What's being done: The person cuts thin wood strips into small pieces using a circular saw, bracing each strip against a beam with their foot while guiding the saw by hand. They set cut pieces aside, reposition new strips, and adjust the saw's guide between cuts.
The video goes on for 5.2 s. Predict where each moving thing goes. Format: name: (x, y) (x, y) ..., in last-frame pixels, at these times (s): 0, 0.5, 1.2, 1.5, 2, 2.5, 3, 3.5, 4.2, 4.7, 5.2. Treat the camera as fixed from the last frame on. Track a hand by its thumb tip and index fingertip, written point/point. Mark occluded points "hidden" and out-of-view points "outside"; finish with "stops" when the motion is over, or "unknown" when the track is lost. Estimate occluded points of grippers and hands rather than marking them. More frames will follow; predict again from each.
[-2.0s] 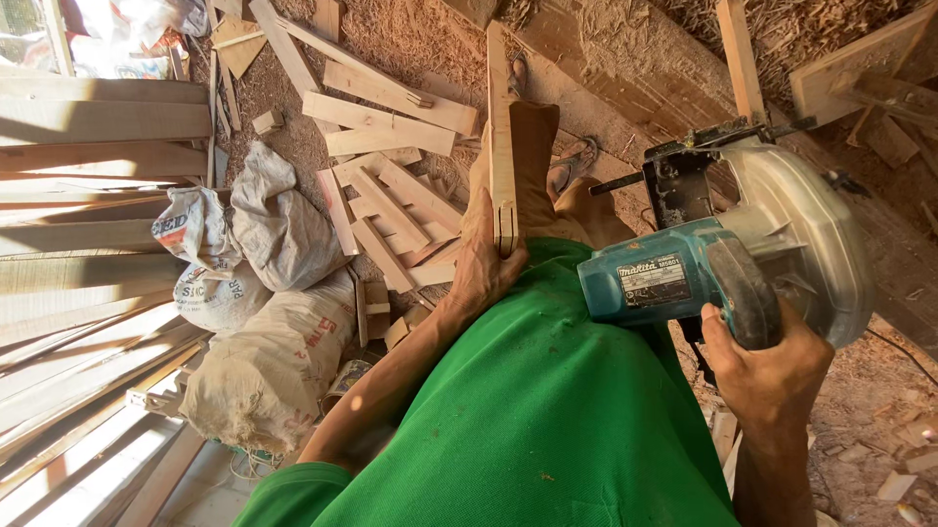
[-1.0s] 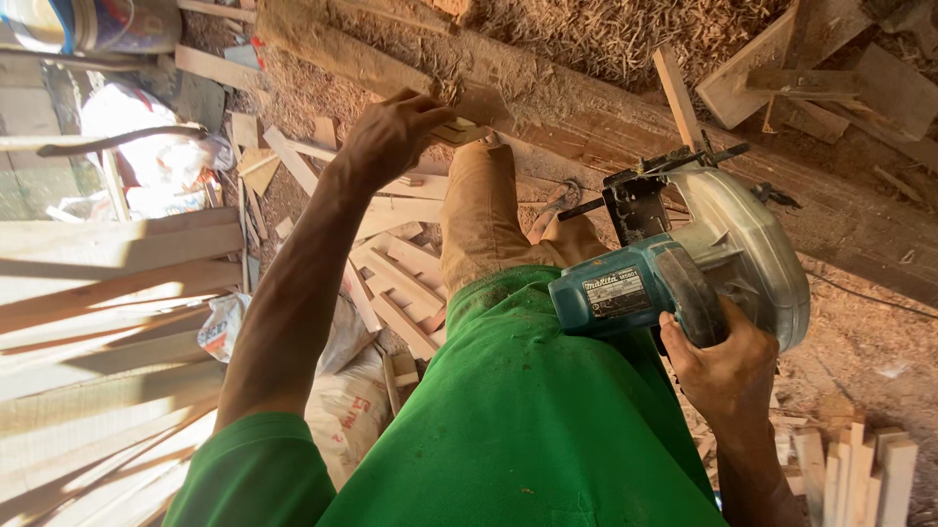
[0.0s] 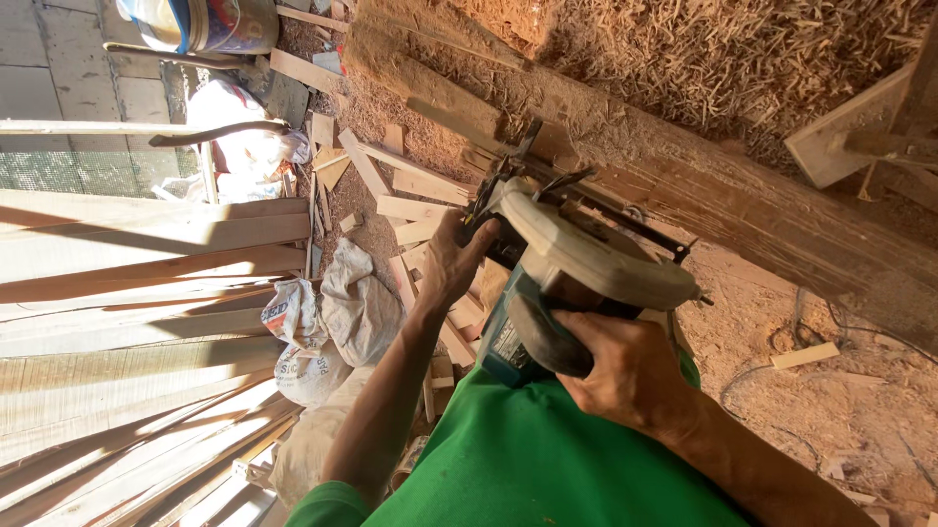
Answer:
teal and silver circular saw: (564, 271) (560, 270) (519, 281) (514, 280) (506, 275) (494, 264) (477, 256) (464, 248) (433, 226) (340, 191) (620, 249)
pale wood strip with slotted end: (481, 158) (481, 158) (481, 158) (481, 158) (481, 158) (481, 158) (481, 158) (481, 158) (481, 158) (481, 158) (515, 154)
left hand: (490, 225)/(476, 224) (468, 223)/(466, 231) (442, 234)/(442, 231) (438, 233)/(437, 228) (432, 230)/(429, 228) (418, 221)/(414, 218) (402, 212)/(399, 213) (390, 206)/(390, 205) (365, 186)/(363, 184) (260, 161)/(270, 156) (437, 142)/(487, 165)
right hand: (559, 366)/(557, 311) (538, 367)/(536, 318) (513, 361)/(514, 344) (508, 361)/(509, 344) (502, 353)/(504, 339) (484, 344)/(486, 323) (463, 330)/(466, 314) (445, 321)/(449, 303) (410, 298)/(414, 281) (336, 282)/(328, 250) (611, 342)/(630, 303)

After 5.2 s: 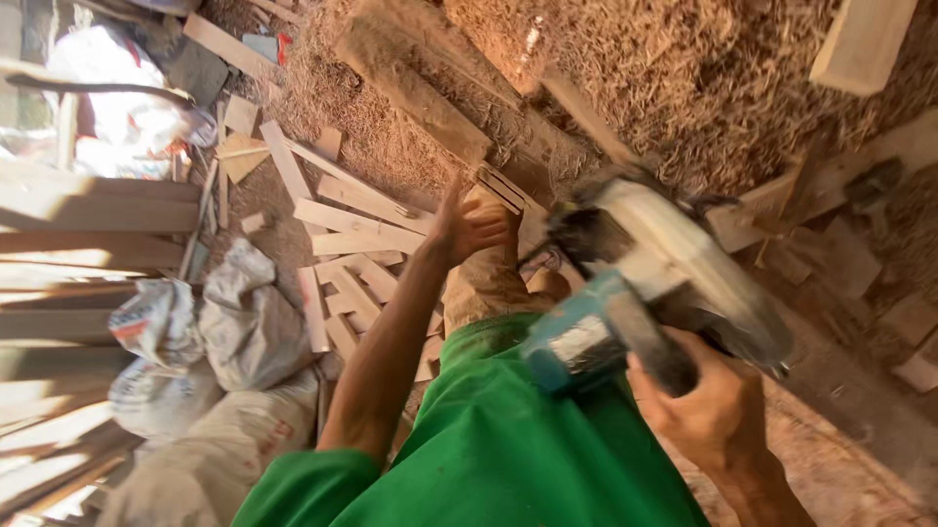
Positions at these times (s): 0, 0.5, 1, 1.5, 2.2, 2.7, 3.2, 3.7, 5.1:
teal and silver circular saw: (645, 285) (697, 275) (667, 252) (676, 262) (679, 281) (676, 286) (629, 301) (559, 292) (511, 287)
pale wood strip with slotted end: (498, 190) (458, 195) (402, 198) (327, 163) (491, 201) (491, 192) stops
left hand: (455, 166)/(482, 195) (470, 216)/(470, 200) (421, 242)/(365, 188) (389, 202)/(373, 167) (543, 213)/(496, 176) (548, 196)/(495, 159) (487, 230)/(472, 209) (475, 236)/(468, 243) (424, 233)/(428, 237)
right hand: (634, 362)/(649, 330) (687, 310)/(702, 302) (650, 291)/(669, 279) (642, 299)/(659, 285) (625, 320)/(641, 308) (624, 327)/(635, 314) (620, 372)/(629, 344) (553, 373)/(558, 325) (505, 374)/(503, 331)

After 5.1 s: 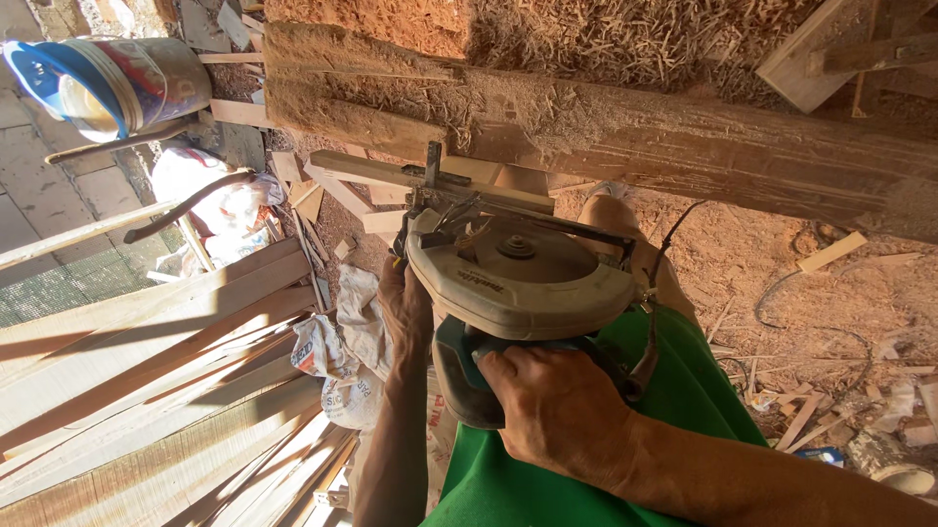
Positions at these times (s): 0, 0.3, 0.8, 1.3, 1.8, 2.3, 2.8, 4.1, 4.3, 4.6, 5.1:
teal and silver circular saw: (510, 288) (502, 287) (492, 286) (480, 285) (468, 285) (460, 283) (455, 280) (436, 270) (429, 268) (420, 264) (384, 252)
left hand: (412, 259)/(421, 256) (406, 258)/(417, 257) (397, 257)/(409, 260) (386, 256)/(397, 254) (377, 255)/(386, 249) (370, 252)/(381, 246) (365, 252)/(376, 252) (349, 244)/(359, 245) (344, 243)/(353, 242) (339, 243)/(346, 242) (302, 234)/(307, 228)
right hand: (510, 409)/(491, 367) (504, 407)/(484, 367) (492, 404)/(472, 362) (480, 404)/(459, 368) (464, 395)/(444, 362) (455, 394)/(435, 359) (446, 396)/(427, 357) (423, 383)/(406, 347) (414, 382)/(401, 347) (400, 380)/(396, 345) (373, 347)/(370, 331)

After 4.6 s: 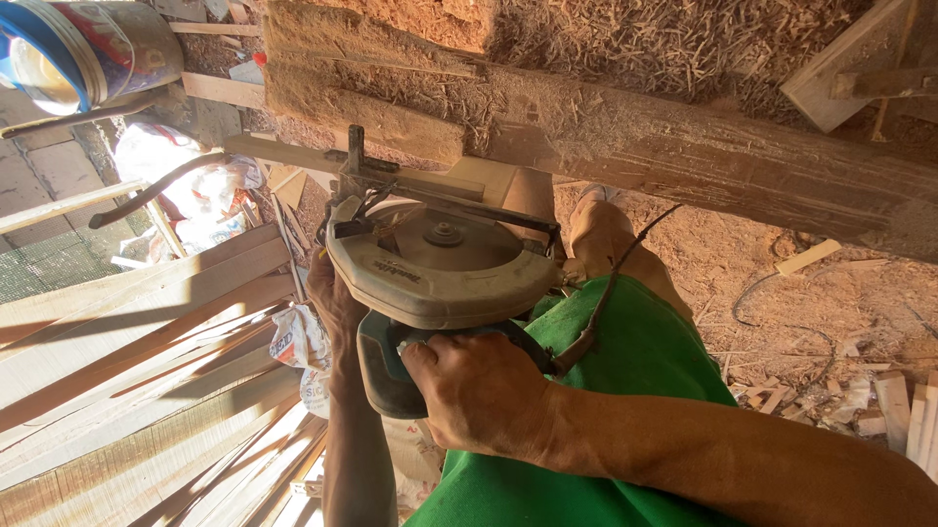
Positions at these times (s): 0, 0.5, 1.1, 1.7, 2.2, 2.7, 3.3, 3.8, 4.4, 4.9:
teal and silver circular saw: (438, 275) (400, 261) (521, 361) (619, 318) (594, 299) (565, 294) (533, 291) (517, 289) (499, 283) (479, 279)
left hand: (347, 247)/(353, 246) (309, 237)/(311, 230) (397, 336)/(393, 317) (501, 278)/(503, 275) (476, 267)/(483, 270) (459, 261)/(462, 251) (436, 261)/(436, 252) (424, 260)/(424, 253) (408, 256)/(406, 248) (392, 255)/(392, 250)
right hand: (427, 402)/(424, 366) (398, 367)/(394, 350) (576, 519)/(542, 467) (631, 455)/(618, 394) (610, 435)/(603, 395) (588, 406)/(583, 388) (554, 396)/(551, 380) (534, 394)/(530, 374) (512, 391)/(507, 369) (486, 384)/(481, 362)

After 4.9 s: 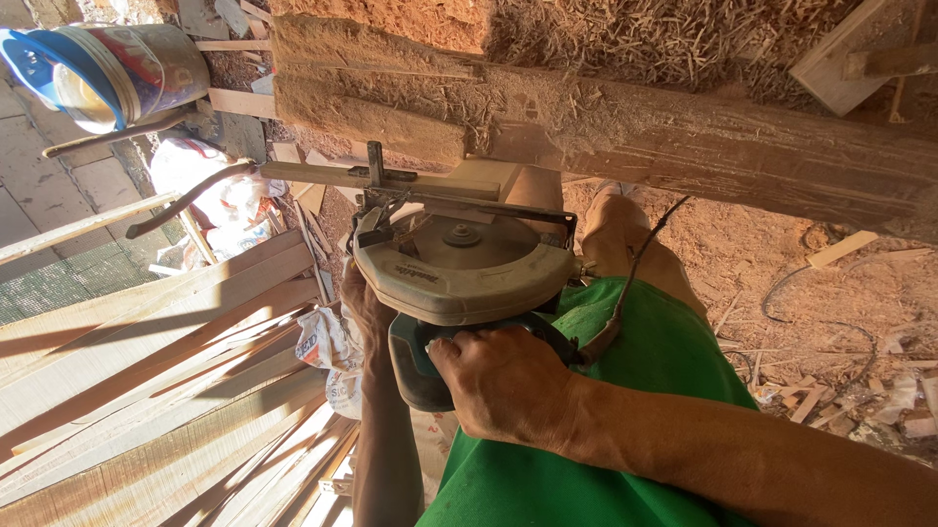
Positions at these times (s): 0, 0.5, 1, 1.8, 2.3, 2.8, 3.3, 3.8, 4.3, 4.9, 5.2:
teal and silver circular saw: (462, 277) (418, 268) (327, 317) (828, 346) (771, 314) (767, 314) (788, 328) (788, 336) (622, 313) (574, 283) (560, 289)
pale wood strip with slotted end: (484, 177) (484, 177) (484, 177) (499, 157) (533, 218) (509, 219) (503, 187) (485, 183) (474, 175) stops
left hand: (381, 256)/(383, 251) (342, 250)/(346, 240) (235, 319)/(243, 311) (497, 216)/(477, 182) (567, 339)/(515, 293) (517, 304)/(510, 276) (499, 227)/(511, 214) (472, 225)/(482, 198) (435, 217)/(373, 184) (468, 260)/(465, 260) (452, 261)/(451, 271)
right hand: (459, 381)/(454, 359) (404, 375)/(404, 355) (375, 429)/(349, 401) (811, 408)/(849, 386) (783, 378)/(810, 360) (768, 379)/(797, 362) (772, 394)/(796, 374) (755, 399)/(776, 369) (635, 420)/(626, 376) (574, 419)/(561, 366) (567, 427)/(541, 370)

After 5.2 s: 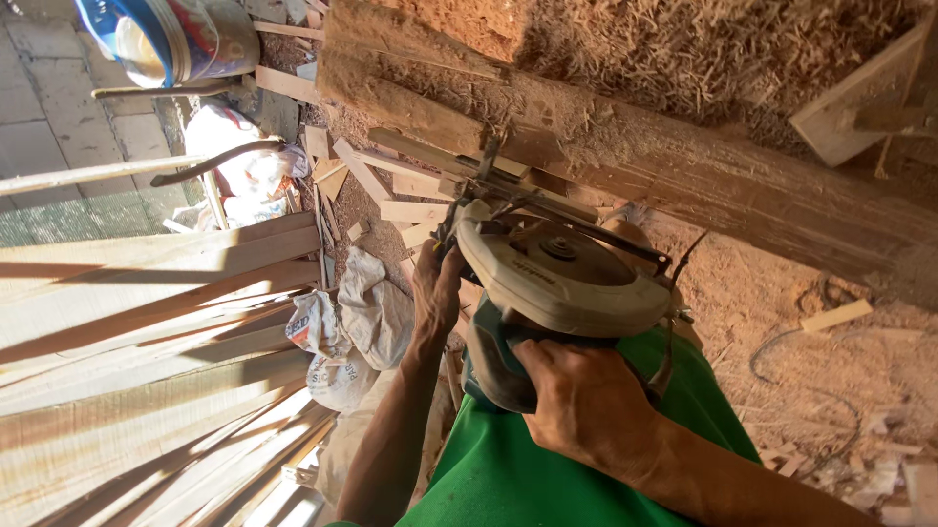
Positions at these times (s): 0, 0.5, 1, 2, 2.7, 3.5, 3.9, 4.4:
teal and silver circular saw: (550, 285) (517, 299) (509, 297) (492, 288) (482, 285) (467, 280) (463, 276) (457, 272)
left hand: (456, 246)/(453, 258) (428, 260)/(433, 252) (421, 259)/(426, 250) (409, 249)/(416, 245) (400, 246)/(406, 240) (387, 243)/(393, 236) (382, 240)/(389, 235) (376, 238)/(383, 232)
right hand: (535, 407)/(520, 351) (504, 403)/(498, 378) (494, 404)/(483, 367) (473, 394)/(458, 351) (460, 390)/(450, 352) (444, 381)/(433, 346) (436, 381)/(426, 342) (431, 377)/(420, 339)

